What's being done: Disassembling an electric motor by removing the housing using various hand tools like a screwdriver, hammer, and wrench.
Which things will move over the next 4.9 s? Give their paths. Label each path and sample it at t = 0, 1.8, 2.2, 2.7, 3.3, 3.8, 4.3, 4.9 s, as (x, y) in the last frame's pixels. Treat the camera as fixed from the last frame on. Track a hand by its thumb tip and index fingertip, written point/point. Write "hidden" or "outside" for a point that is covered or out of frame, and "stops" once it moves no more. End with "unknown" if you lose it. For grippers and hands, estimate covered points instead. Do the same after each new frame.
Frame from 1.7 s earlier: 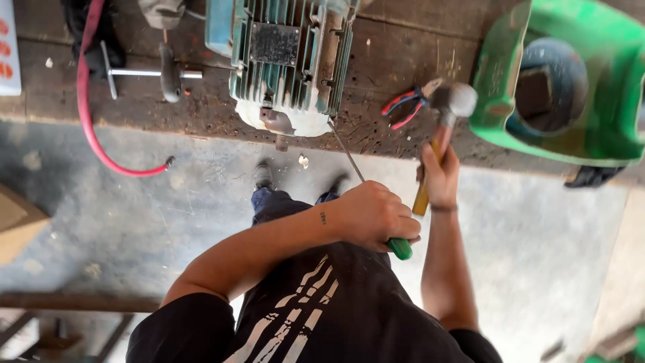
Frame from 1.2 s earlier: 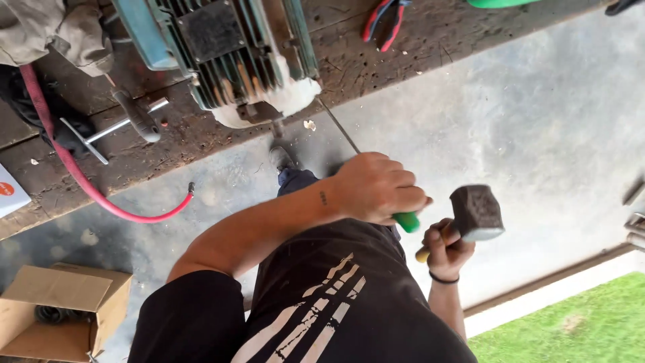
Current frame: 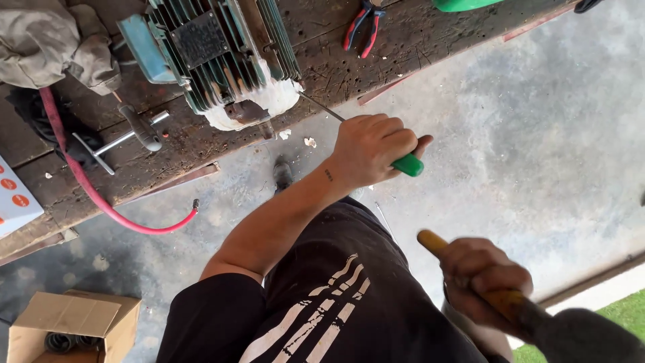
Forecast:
green-handled screwdriver: (363, 136) (302, 75) (322, 60) (324, 31) outside outside (375, 15) (372, 11)
yellow-handled hammer: (524, 313) (453, 237) (459, 239) (431, 204) outside outside outside outside
left hand: (429, 139)/(399, 151) (338, 27)/(313, 49) (375, 15)/(355, 32) outside/(357, 1) outside outside outside outside
right hand: (449, 275)/(481, 288) (452, 255)/(422, 246) (455, 255)/(426, 248) (427, 219)/(401, 208) outside/(478, 23) outside outside outside

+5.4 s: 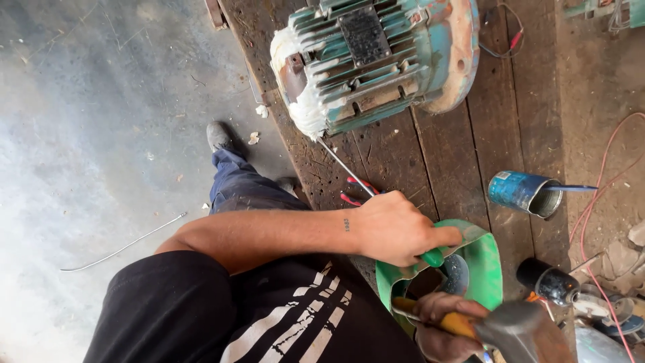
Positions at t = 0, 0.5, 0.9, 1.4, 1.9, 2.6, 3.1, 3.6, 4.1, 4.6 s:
green-handled screwdriver: (379, 202) (385, 188) (387, 192) (390, 183) (387, 190) (387, 167) (366, 192) (218, 160) (288, 216) (239, 165)
yellow-handled hammer: (479, 329) (505, 321) (498, 322) (486, 272) (504, 294) (536, 321) (520, 297) (410, 259) (345, 233) (239, 241)
left hand: (418, 250)/(445, 236) (434, 222)/(457, 213) (435, 217)/(466, 216) (447, 209)/(450, 215) (442, 207)/(446, 212) (447, 188)/(457, 183) (407, 211)/(411, 213) (232, 155)/(246, 152) (311, 264)/(314, 249) (205, 250)/(210, 236)
right hand: (476, 347)/(445, 308) (493, 333)/(481, 293) (486, 334)/(467, 294) (486, 293)/(465, 264) (503, 309)/(482, 302) (545, 351)/(523, 291) (521, 313)/(487, 276) (406, 272)/(388, 268) (338, 242)/(329, 244) (232, 238)/(228, 238)

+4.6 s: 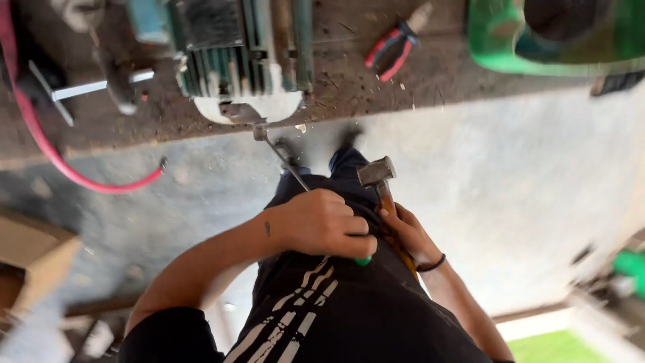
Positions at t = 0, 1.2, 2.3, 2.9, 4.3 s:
green-handled screwdriver: (316, 202) (267, 166) (271, 167) (229, 192) outside
yellow-handled hammer: (386, 200) (251, 259) outside (193, 283) (370, 64)
left hand: (373, 256)/(364, 246) (245, 243)/(259, 238) (259, 243)/(251, 229) (223, 246)/(221, 236) (148, 134)/(137, 121)
right hand: (379, 207)/(379, 205) (235, 265)/(231, 262) (191, 338)/(179, 325) (188, 287)/(218, 277) (367, 71)/(364, 55)

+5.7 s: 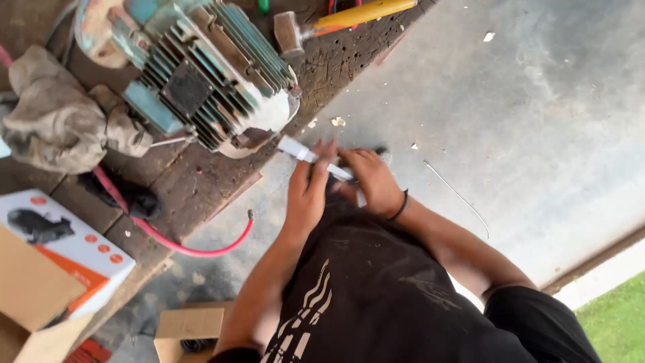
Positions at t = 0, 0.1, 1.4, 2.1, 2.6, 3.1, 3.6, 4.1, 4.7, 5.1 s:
metal T-handle socket wrench: (324, 164) (353, 153) (333, 145) (321, 151) (333, 148) (326, 140) (323, 149) (328, 146) (323, 148) (323, 140)
left hand: (323, 159)/(332, 141) (331, 131)/(338, 121) (323, 154)/(316, 130) (313, 136)/(312, 131) (317, 131)/(318, 128) (316, 129)/(316, 124) (310, 130)/(306, 124) (312, 122)/(312, 123) (311, 121)/(314, 122) (306, 108)/(312, 119)
right hand: (335, 186)/(335, 151) (353, 180)/(344, 158) (351, 146)/(337, 141) (355, 150)/(350, 163) (357, 179)/(354, 169) (362, 164)/(360, 153) (340, 174)/(371, 154) (355, 176)/(341, 156) (354, 177)/(358, 160) (354, 178)/(352, 166)

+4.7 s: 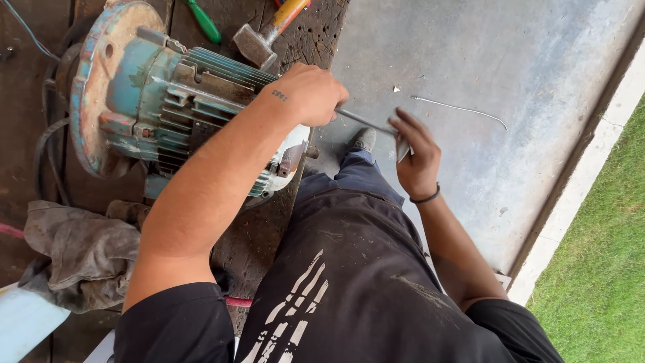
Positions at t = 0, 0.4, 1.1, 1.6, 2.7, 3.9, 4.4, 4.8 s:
metal T-handle socket wrench: (369, 123) (367, 115) (357, 117) (349, 109) (367, 162) (359, 160) (389, 192) (388, 180)
left hand: (329, 109)/(330, 110) (318, 100)/(327, 108) (317, 101)/(324, 104) (336, 71)/(314, 76) (305, 93)/(307, 101) (313, 97)/(318, 96) (320, 95)/(316, 96) (321, 101)/(312, 99)
right hand: (399, 136)/(394, 118) (402, 136)/(395, 126) (370, 125)/(369, 124) (356, 114)/(358, 124) (370, 178)/(374, 174) (367, 175)/(351, 136) (381, 198)/(362, 192) (385, 190)/(374, 184)

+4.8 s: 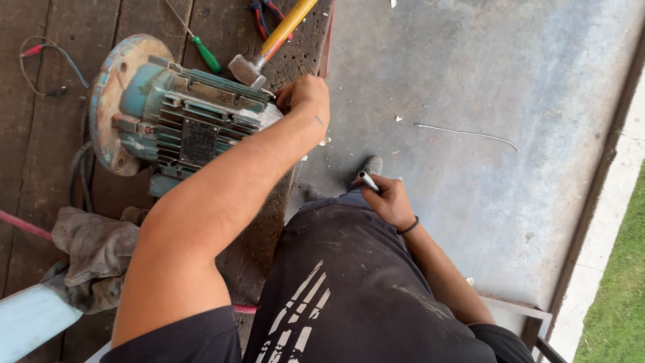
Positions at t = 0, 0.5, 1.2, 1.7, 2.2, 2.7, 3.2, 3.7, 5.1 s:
metal T-handle socket wrench: (372, 184) (339, 112) (233, 27) stops
left hand: (303, 113)/(295, 111) (247, 81)/(241, 80) (233, 70)/(234, 83) (233, 70)/(232, 87) (232, 71)/(230, 89) (272, 80)/(261, 100) (253, 75)/(259, 84) (257, 71)/(246, 80) (291, 68)/(283, 73)
right hand: (366, 189)/(355, 184) (342, 122)/(336, 104) (292, 103)/(292, 109) (291, 102)/(297, 109) (289, 102)/(293, 104) (290, 102)/(299, 106) (305, 92)/(307, 85) (268, 83)/(264, 81) (325, 63)/(321, 63)

